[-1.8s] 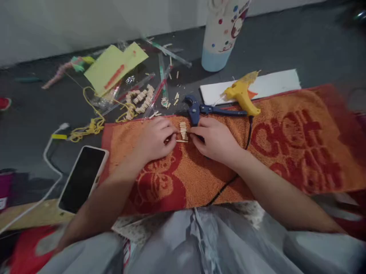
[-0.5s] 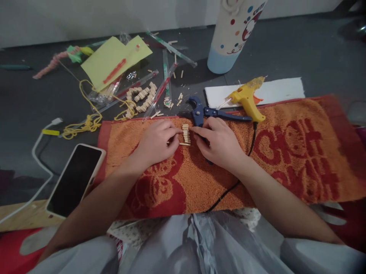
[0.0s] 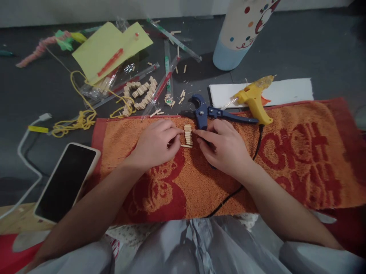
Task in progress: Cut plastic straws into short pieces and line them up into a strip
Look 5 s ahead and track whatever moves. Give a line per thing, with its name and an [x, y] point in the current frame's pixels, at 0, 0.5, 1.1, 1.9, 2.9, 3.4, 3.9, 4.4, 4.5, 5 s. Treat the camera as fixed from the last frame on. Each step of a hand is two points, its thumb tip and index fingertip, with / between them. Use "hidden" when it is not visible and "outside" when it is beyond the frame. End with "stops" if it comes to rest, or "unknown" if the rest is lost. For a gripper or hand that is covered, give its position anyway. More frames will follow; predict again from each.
left hand: [178, 137]/[184, 134] [178, 136]/[183, 133] [179, 137]/[184, 135] [181, 138]/[183, 139] stops

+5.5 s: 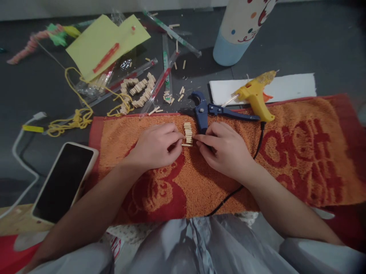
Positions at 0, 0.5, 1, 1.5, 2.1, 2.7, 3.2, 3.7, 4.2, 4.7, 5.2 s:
long thin wooden stick: [185, 145] [185, 145] [185, 145] [185, 145] [185, 145] [185, 145] [185, 145] [185, 145] [185, 145] [185, 145] [173, 139]
right hand: [200, 142]/[191, 140] [200, 143]/[192, 139] [201, 143]/[193, 140] [200, 144]/[193, 142] [202, 143]/[194, 140] [202, 143]/[193, 139] [201, 142]/[193, 139] [201, 143]/[193, 138] [201, 142]/[193, 138] [201, 142]/[196, 143] [199, 147]/[196, 150]

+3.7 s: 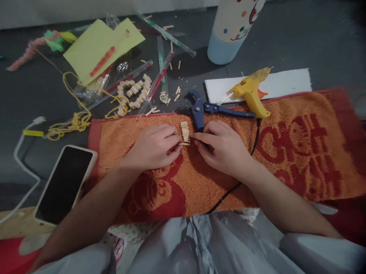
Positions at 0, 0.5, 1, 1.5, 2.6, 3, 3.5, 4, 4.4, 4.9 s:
long thin wooden stick: [181, 144] [181, 144] [181, 144] [170, 139] hidden hidden hidden [167, 128] [168, 134] [197, 159]
left hand: [180, 145]/[180, 144] [181, 145]/[180, 145] [180, 145]/[180, 146] [174, 140]/[175, 140] [182, 136]/[182, 135] [182, 136]/[182, 135] [181, 135]/[181, 135] [171, 127]/[173, 128] [173, 133]/[176, 135] [192, 162]/[196, 162]
right hand: [198, 141]/[190, 137] [198, 141]/[190, 137] [197, 140]/[193, 142] [196, 145]/[193, 149] [197, 139]/[192, 140] [198, 140]/[193, 141] [210, 126]/[203, 126] [216, 119]/[221, 110] [217, 116]/[222, 105] [208, 130]/[221, 115]

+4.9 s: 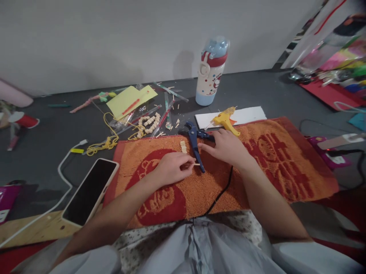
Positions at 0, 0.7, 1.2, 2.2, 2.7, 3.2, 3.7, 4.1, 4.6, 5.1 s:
blue cutting pliers: [196, 137] [198, 139] [198, 141] [199, 142] [202, 132] [180, 134] [174, 138] stops
long thin wooden stick: [193, 164] [198, 171] [196, 169] [189, 157] [161, 134] [153, 126] [155, 130] stops
left hand: [190, 166]/[193, 167] [196, 173]/[198, 175] [193, 170]/[196, 172] [187, 160]/[190, 159] [165, 136]/[164, 137] [155, 129]/[156, 130] [158, 130]/[159, 133] stops
right hand: [199, 145]/[209, 136] [206, 162]/[207, 135] [199, 166]/[210, 135] [206, 163]/[212, 139] [219, 139]/[203, 144] [192, 156]/[187, 137] [190, 162]/[183, 141] [191, 161]/[183, 138] [191, 159]/[182, 139] [191, 158]/[182, 139]

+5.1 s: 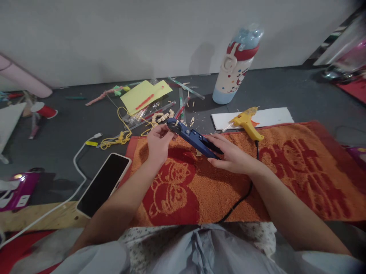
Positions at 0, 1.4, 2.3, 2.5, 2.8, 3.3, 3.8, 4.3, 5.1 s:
blue cutting pliers: [192, 136] [186, 134] [188, 135] [189, 135] [199, 126] [192, 136] [193, 136] [196, 133] [187, 134]
long thin wooden stick: [173, 126] [179, 114] [180, 111] [180, 112] [180, 114] [174, 126] [176, 128] [179, 124] [180, 112]
left hand: [175, 129]/[172, 131] [205, 150]/[197, 136] [205, 147]/[199, 140] [205, 147]/[198, 139] [180, 129]/[173, 118] [171, 130]/[175, 134] [171, 134]/[174, 142] [177, 129]/[177, 128] [203, 147]/[196, 138]
right hand: [208, 159]/[199, 138] [199, 161]/[191, 140] [198, 159]/[191, 143] [199, 156]/[191, 144] [208, 147]/[204, 142] [207, 154]/[201, 143] [208, 156]/[202, 143] [209, 151]/[204, 140] [199, 156]/[191, 138]

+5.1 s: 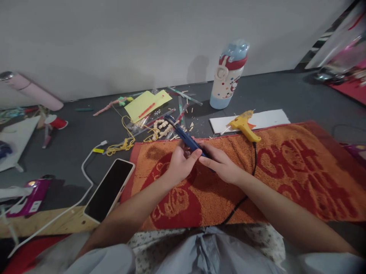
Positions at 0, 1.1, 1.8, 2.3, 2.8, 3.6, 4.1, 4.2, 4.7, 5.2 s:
blue cutting pliers: [186, 139] [201, 134] [194, 140] [195, 140] [195, 139] [197, 131] [186, 137] [186, 138] [186, 138] [210, 129]
long thin wooden stick: [178, 118] [182, 126] [178, 135] [178, 135] [177, 136] [181, 120] [179, 117] [180, 117] [180, 118] [187, 117]
left hand: [201, 149]/[195, 141] [178, 133]/[177, 126] [175, 140]/[178, 146] [176, 138]/[179, 143] [177, 138]/[180, 141] [183, 134]/[179, 133] [202, 151]/[198, 138] [202, 150]/[198, 139] [201, 149]/[196, 141] [173, 130]/[171, 124]
right hand: [198, 158]/[190, 142] [211, 148]/[207, 142] [208, 156]/[201, 143] [209, 158]/[202, 142] [209, 156]/[201, 142] [207, 149]/[201, 143] [198, 159]/[191, 146] [198, 159]/[190, 144] [197, 158]/[190, 143] [215, 140]/[214, 144]

